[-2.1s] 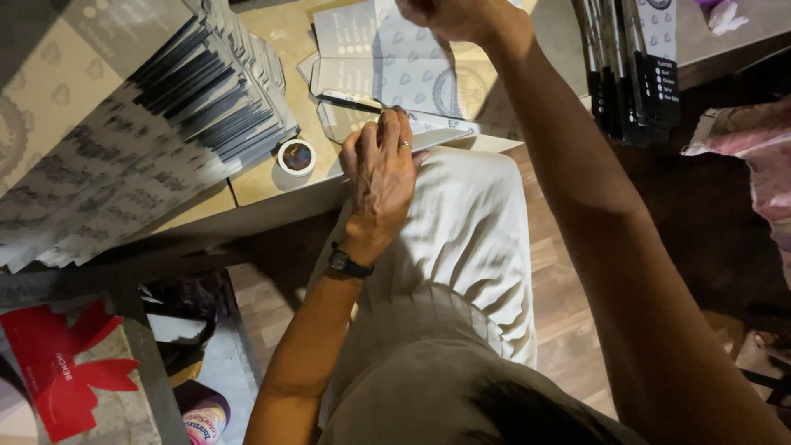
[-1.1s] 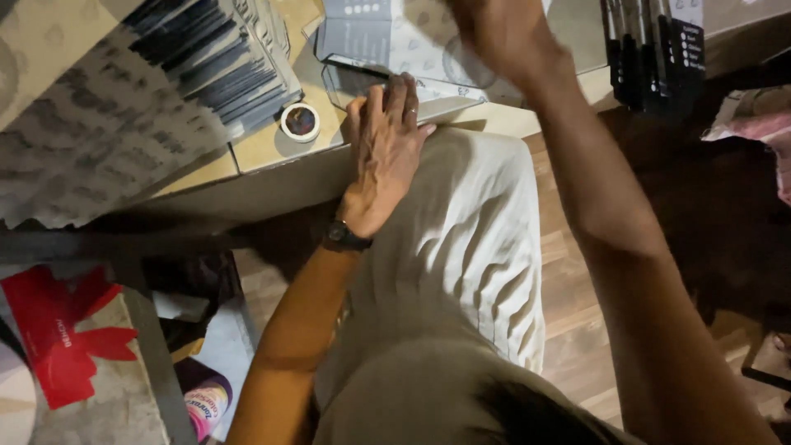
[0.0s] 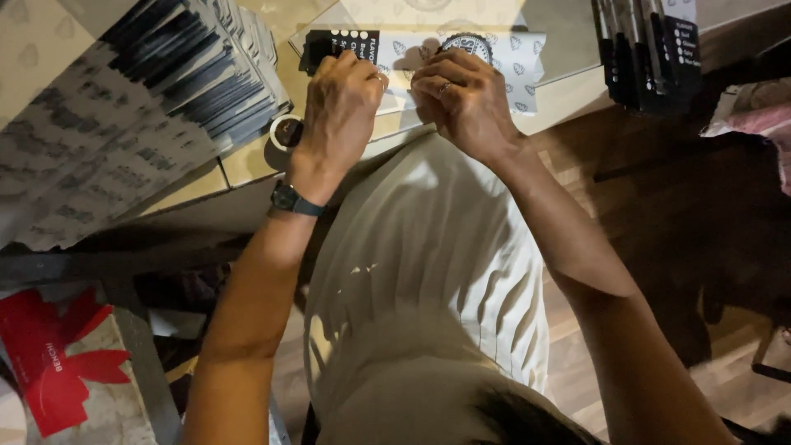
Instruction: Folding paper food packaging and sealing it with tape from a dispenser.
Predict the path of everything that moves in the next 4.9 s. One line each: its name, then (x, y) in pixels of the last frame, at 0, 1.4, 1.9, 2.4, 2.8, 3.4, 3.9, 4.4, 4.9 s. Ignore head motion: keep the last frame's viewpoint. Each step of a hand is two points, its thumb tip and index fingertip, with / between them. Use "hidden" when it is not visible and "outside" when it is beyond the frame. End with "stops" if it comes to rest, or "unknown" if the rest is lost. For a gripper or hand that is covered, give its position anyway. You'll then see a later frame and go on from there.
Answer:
printed shawarma paper wrapper: (420, 68) (428, 61) (425, 56) (426, 56) (426, 55) (426, 50) stops
left hand: (376, 86)/(373, 88) (361, 79)/(379, 73) (366, 78)/(374, 77) (348, 74)/(360, 92) (335, 78)/(356, 93) (349, 75)/(373, 81) (383, 83)/(368, 88) (367, 76)/(374, 86) (365, 73)/(390, 68)
right hand: (414, 81)/(411, 86) (501, 89)/(487, 86) (498, 89)/(491, 89) (505, 94)/(505, 90) (504, 92)/(496, 83) (515, 73)/(513, 76) (503, 81)/(504, 75) (506, 78)/(510, 71) (490, 75)/(492, 68)

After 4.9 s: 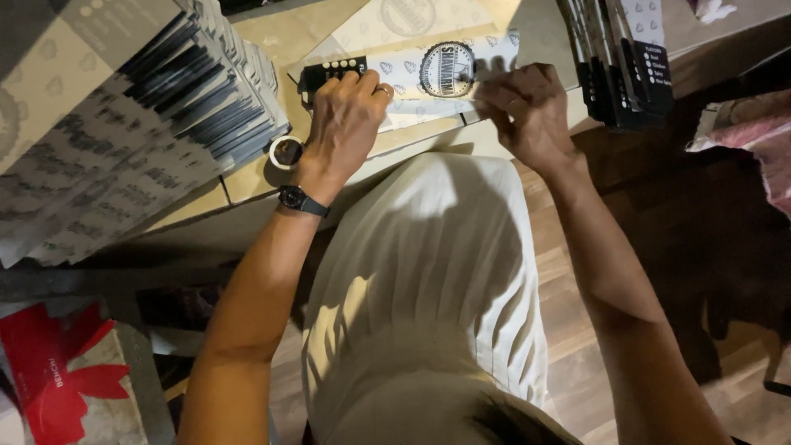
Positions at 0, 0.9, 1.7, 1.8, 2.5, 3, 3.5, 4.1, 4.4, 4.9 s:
small round white jar with dark label: (287, 152) (287, 152) (287, 152) (287, 152) (287, 152) (280, 147) (375, 52) (332, 62) (307, 66) (491, 38)
printed shawarma paper wrapper: (412, 74) (412, 74) (415, 76) (414, 72) (413, 73) (419, 70) (411, 74) (431, 79) (431, 71) (414, 78)
left hand: (359, 97)/(381, 92) (384, 104)/(376, 109) (388, 120)/(398, 102) (390, 118)/(394, 105) (412, 143)/(419, 98) (393, 151)/(388, 139) (438, 148)/(422, 98) (442, 142)/(420, 88) (445, 138)/(428, 82) (440, 143)/(421, 98)
right hand: (474, 97)/(476, 90) (467, 99)/(466, 100) (498, 96)/(479, 98) (502, 102)/(482, 96) (511, 106)/(481, 90) (285, 165)/(285, 142) (368, 71)/(356, 35) (331, 77)/(314, 61) (309, 83)/(288, 60) (496, 52)/(495, 32)

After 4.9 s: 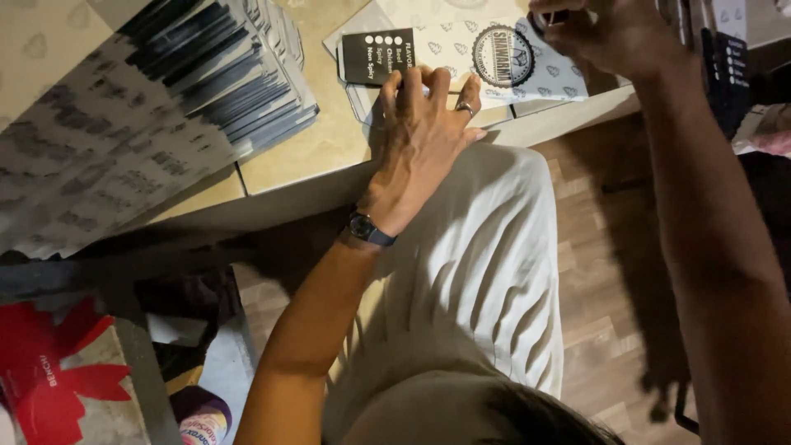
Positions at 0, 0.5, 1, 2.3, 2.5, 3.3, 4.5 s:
small round white jar with dark label: (551, 17) (358, 48) (512, 22) (405, 36) (552, 20) (608, 1) outside
left hand: (480, 136)/(465, 83) (484, 132)/(476, 84) (480, 134)/(473, 79) (477, 135)/(475, 76) (480, 136)/(471, 75) (437, 87)/(434, 78) (481, 135)/(460, 73)
right hand: (555, 35)/(555, 10) (360, 59)/(337, 44) (510, 37)/(502, 9) (394, 55)/(384, 30) (533, 21)/(540, 1) (546, 92)/(536, 86) outside

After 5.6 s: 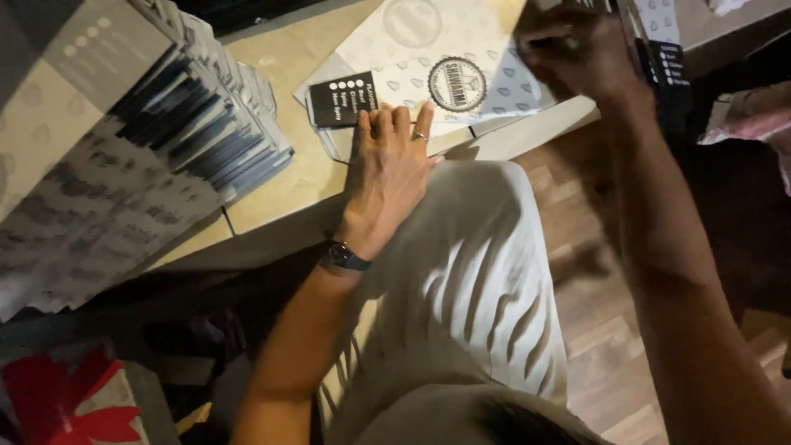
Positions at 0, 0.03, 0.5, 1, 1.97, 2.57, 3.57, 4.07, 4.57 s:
small round white jar with dark label: (536, 44) (541, 43) (541, 26) (546, 39) stops
printed shawarma paper wrapper: (420, 93) (420, 91) (416, 82) (500, 68) hidden hidden hidden hidden hidden
printed shawarma paper wrapper: (408, 37) (408, 37) (408, 37) (408, 37) (408, 37) (431, 87) (435, 100) (429, 97) (427, 96)
left hand: (445, 156)/(424, 102) (448, 155)/(424, 101) (395, 120)/(404, 108) (466, 103)/(480, 82) (410, 146)/(407, 133) (430, 166)/(412, 140) (441, 164)/(424, 147) (438, 159)/(425, 133) (439, 155)/(421, 135)
right hand: (530, 49)/(521, 37) (549, 46)/(537, 35) (546, 46)/(550, 14) (500, 126)/(506, 99) unknown

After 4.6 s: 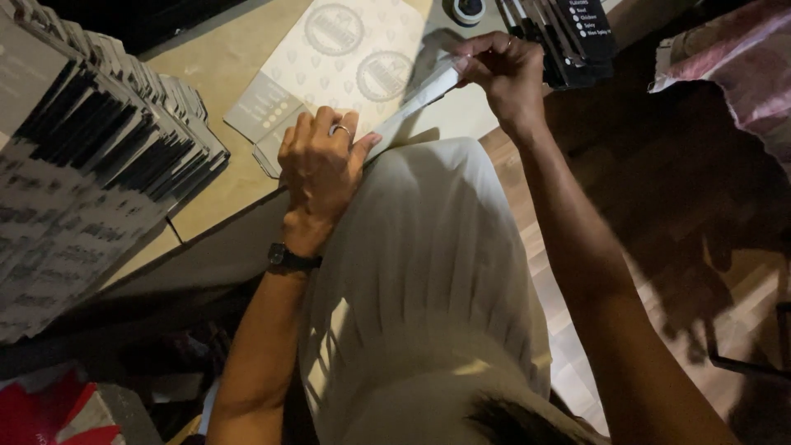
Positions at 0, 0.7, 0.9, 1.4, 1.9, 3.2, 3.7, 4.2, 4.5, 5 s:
printed shawarma paper wrapper: (346, 80) (342, 82) (343, 80) (328, 89) (326, 88) (310, 5) (282, 0) (279, 6) (273, 8) (265, 14)
left hand: (376, 138)/(352, 120) (354, 117)/(347, 129) (352, 118)/(346, 130) (313, 152)/(303, 154) (301, 158)/(296, 157) (307, 145)/(295, 149) (305, 147)/(287, 151) (304, 148)/(288, 155) (296, 144)/(283, 158) (293, 145)/(280, 160)
right hand: (453, 60)/(458, 52) (397, 86)/(402, 94) (371, 112)/(370, 110) (370, 114)/(366, 116) (346, 131)/(348, 135) (347, 125)/(348, 126) (344, 130)/(342, 126) (351, 127)/(354, 131) (350, 124)/(355, 127) (348, 124)/(348, 119)

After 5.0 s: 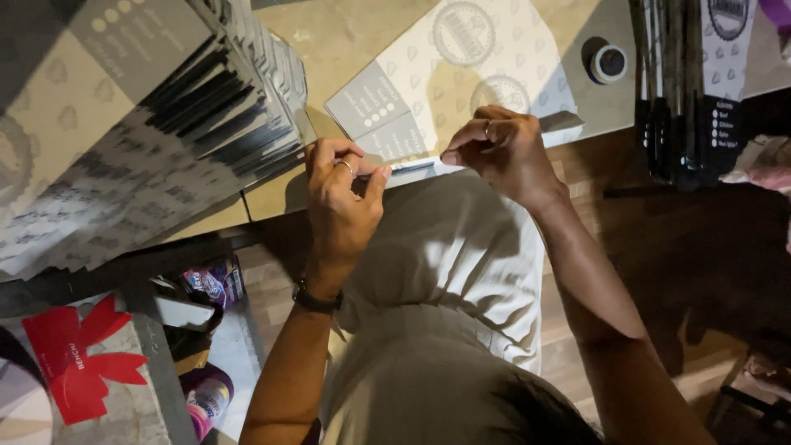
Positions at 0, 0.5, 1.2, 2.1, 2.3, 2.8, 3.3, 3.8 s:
left hand: (388, 163)/(371, 176) (381, 165)/(374, 169) (412, 188)/(440, 155) (415, 179)/(461, 149) (401, 174)/(464, 149) (397, 166)/(463, 147) (417, 178)/(453, 150) (399, 165)/(459, 145)
right hand: (445, 153)/(449, 152) (441, 159)/(444, 151) (494, 138)/(503, 143) (496, 125)/(506, 136) (519, 134)/(531, 125) (571, 119)/(575, 108) (467, 183)/(467, 159) (599, 77)/(604, 64)

